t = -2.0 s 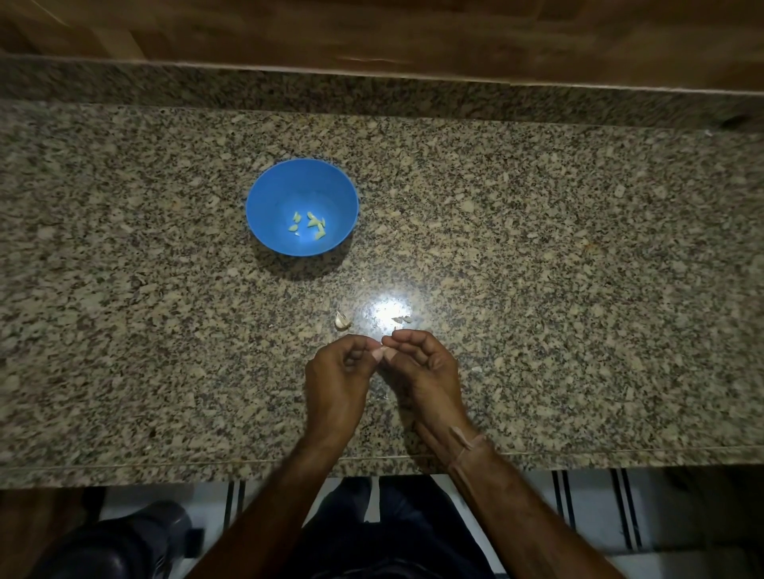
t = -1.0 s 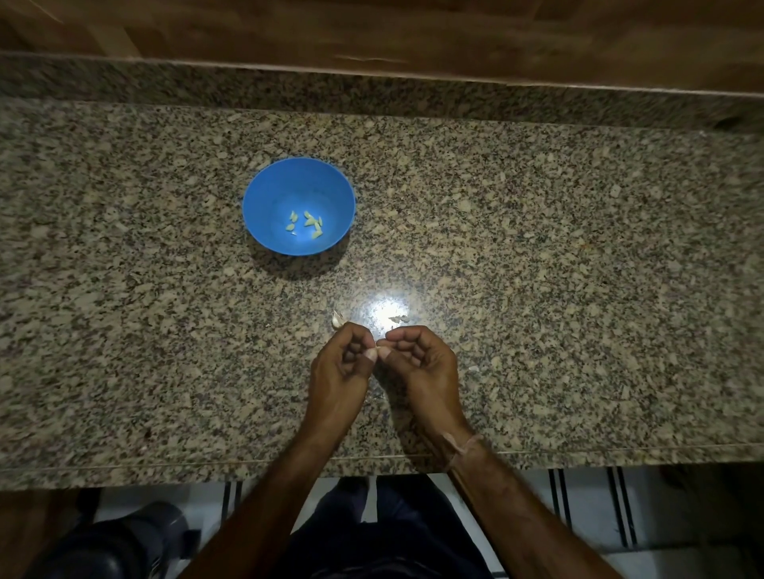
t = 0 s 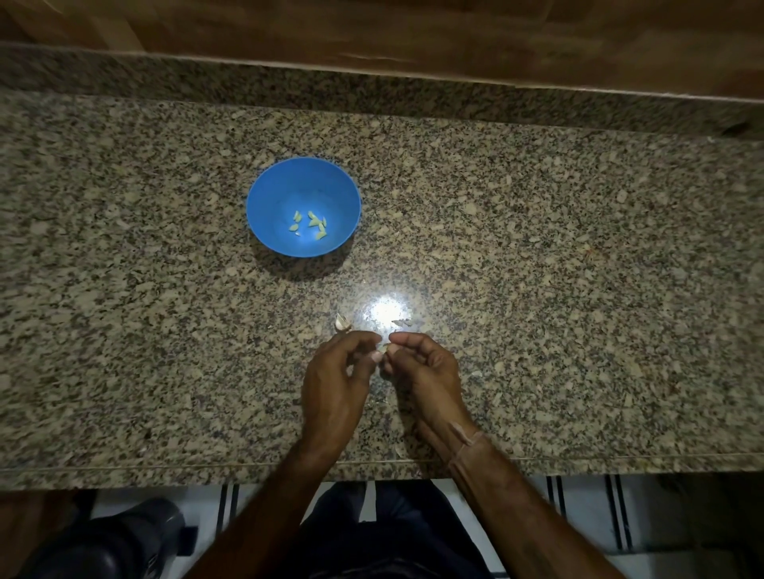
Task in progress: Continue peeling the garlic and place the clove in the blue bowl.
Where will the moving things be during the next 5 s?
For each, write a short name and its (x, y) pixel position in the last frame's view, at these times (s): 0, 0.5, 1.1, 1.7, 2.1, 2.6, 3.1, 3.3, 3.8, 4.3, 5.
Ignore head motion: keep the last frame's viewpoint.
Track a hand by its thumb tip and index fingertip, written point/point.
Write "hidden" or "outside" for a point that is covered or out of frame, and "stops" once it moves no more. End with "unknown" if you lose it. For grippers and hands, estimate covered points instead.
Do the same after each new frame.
small peeled garlic clove: (383, 350) (376, 352) (375, 358) (323, 356) (297, 327) stops
bunch of garlic skins: (401, 322) (401, 322) (401, 322) (401, 322) (401, 322) (401, 322) (401, 322) hidden hidden hidden (346, 327)
left hand: (371, 350)/(378, 339) (367, 350)/(376, 356) (366, 354)/(367, 353) (320, 354)/(323, 352) (346, 393)/(333, 382) (392, 362)/(384, 333) (385, 347)/(393, 350) (367, 342)/(384, 350) (345, 368)/(358, 369) (350, 368)/(358, 371) (339, 374)/(344, 376)
right hand: (389, 351)/(388, 342) (380, 357)/(377, 353) (390, 354)/(387, 354) (389, 384)/(390, 368) (382, 396)/(388, 399) (430, 352)/(426, 341) (431, 337)/(429, 324) (400, 341)/(388, 334) (385, 340)/(388, 349) (377, 343)/(377, 352) (358, 350)/(351, 346)

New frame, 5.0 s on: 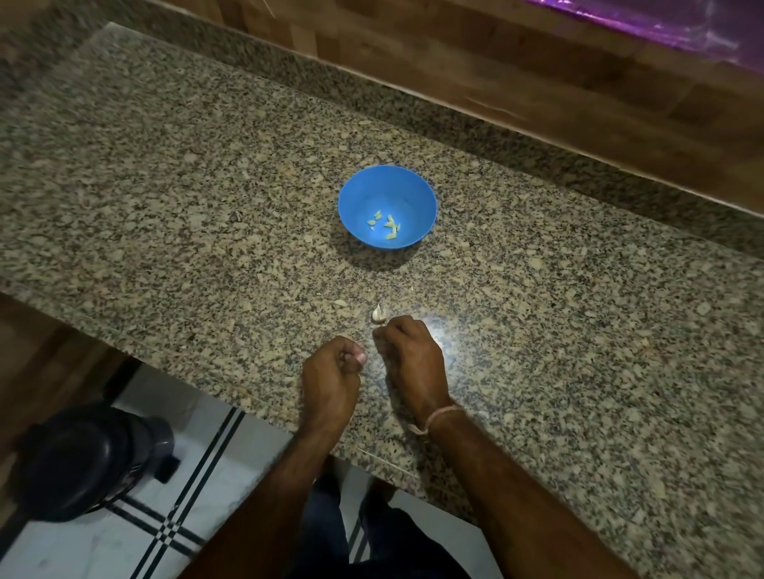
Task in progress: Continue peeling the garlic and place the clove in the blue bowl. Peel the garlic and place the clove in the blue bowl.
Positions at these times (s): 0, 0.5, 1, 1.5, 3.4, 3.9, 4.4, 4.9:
bunch of garlic skins: (381, 327) (370, 362) (246, 385) (2, 476) hidden hidden hidden hidden
left hand: (358, 356)/(362, 359) (355, 358)/(358, 364) (183, 406)/(184, 408) outside unknown
right hand: (383, 343)/(379, 337) (380, 371)/(374, 375) (209, 420)/(193, 417) outside unknown

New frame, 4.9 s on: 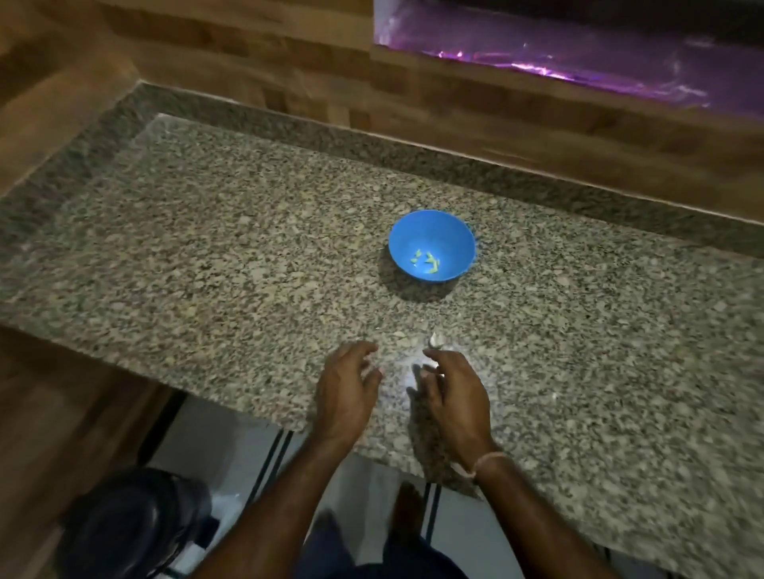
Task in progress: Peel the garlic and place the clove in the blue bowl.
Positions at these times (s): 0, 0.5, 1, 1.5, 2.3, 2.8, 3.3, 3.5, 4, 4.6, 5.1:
unpeeled garlic piece: (436, 341) (436, 341) (436, 341) (441, 333) (458, 346) (446, 347) (428, 335) stops
small garlic clove: hidden hidden hidden hidden hidden (468, 352) (458, 361) (456, 364) (452, 380) stops
left hand: (376, 370)/(377, 347) (395, 336)/(401, 333) (422, 266)/(425, 252) (444, 335)/(448, 330) (457, 346)/(461, 344) (446, 340)/(448, 344) (452, 358)/(459, 352) (450, 361)/(457, 360) (439, 389)/(428, 358) (445, 378)/(446, 370) (442, 372)/(444, 378)
right hand: (426, 369)/(426, 352) (446, 372)/(452, 337) (446, 371)/(456, 332) (459, 351)/(457, 324) (466, 348)/(464, 345) (474, 354)/(472, 354) (460, 363)/(456, 369) (456, 370)/(450, 373) (455, 377)/(459, 386) (449, 376)/(451, 384) (457, 375)/(455, 397)

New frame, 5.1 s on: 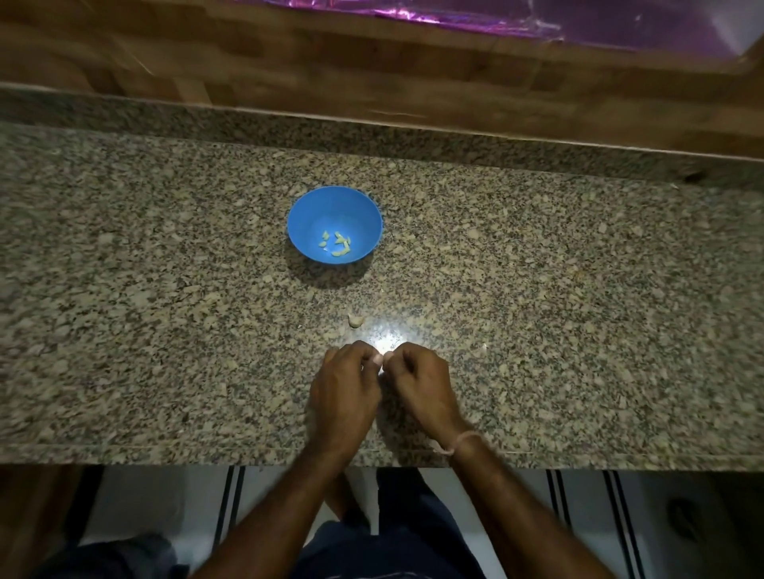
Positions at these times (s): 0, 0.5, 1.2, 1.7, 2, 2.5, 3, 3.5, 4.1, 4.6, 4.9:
small garlic clove: (383, 359) (378, 351) (385, 358) (384, 355) (383, 351) (386, 347) (392, 349) (391, 346) stops
left hand: (375, 356)/(378, 361) (368, 346)/(369, 355) (382, 360)/(385, 375) (376, 350)/(377, 372) (376, 344)/(382, 357) (372, 343)/(381, 344) (383, 346)/(385, 353) (383, 345)/(389, 366) (380, 335)/(385, 358) (378, 340)/(385, 357) (379, 339)/(385, 344)
right hand: (391, 354)/(393, 376) (386, 345)/(388, 364) (394, 352)/(399, 366) (393, 348)/(396, 365) (392, 342)/(395, 360) (387, 342)/(384, 356) (394, 348)/(397, 363) (399, 345)/(401, 362) (400, 339)/(403, 357) (400, 339)/(400, 358) (388, 346)/(394, 355)

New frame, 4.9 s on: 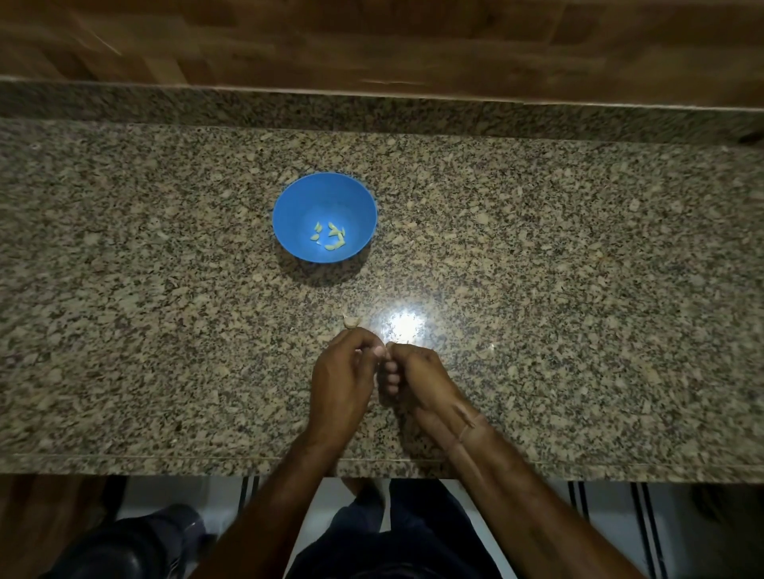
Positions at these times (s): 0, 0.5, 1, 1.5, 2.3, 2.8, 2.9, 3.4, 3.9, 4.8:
left hand: (373, 346)/(378, 352) (371, 341)/(376, 346) (370, 340)/(377, 351) (368, 337)/(371, 347) (378, 344)/(386, 350) (375, 342)/(382, 347) (376, 338)/(384, 348) (377, 341)/(381, 348) (378, 344)/(386, 357) (387, 343)/(393, 343)
right hand: (384, 351)/(388, 365) (390, 341)/(393, 360) (390, 340)/(392, 361) (383, 347)/(378, 350) (390, 350)/(390, 354) (390, 347)/(385, 351) (388, 348)/(386, 350) (393, 346)/(388, 345) (393, 347)/(388, 349) (397, 343)/(393, 344)

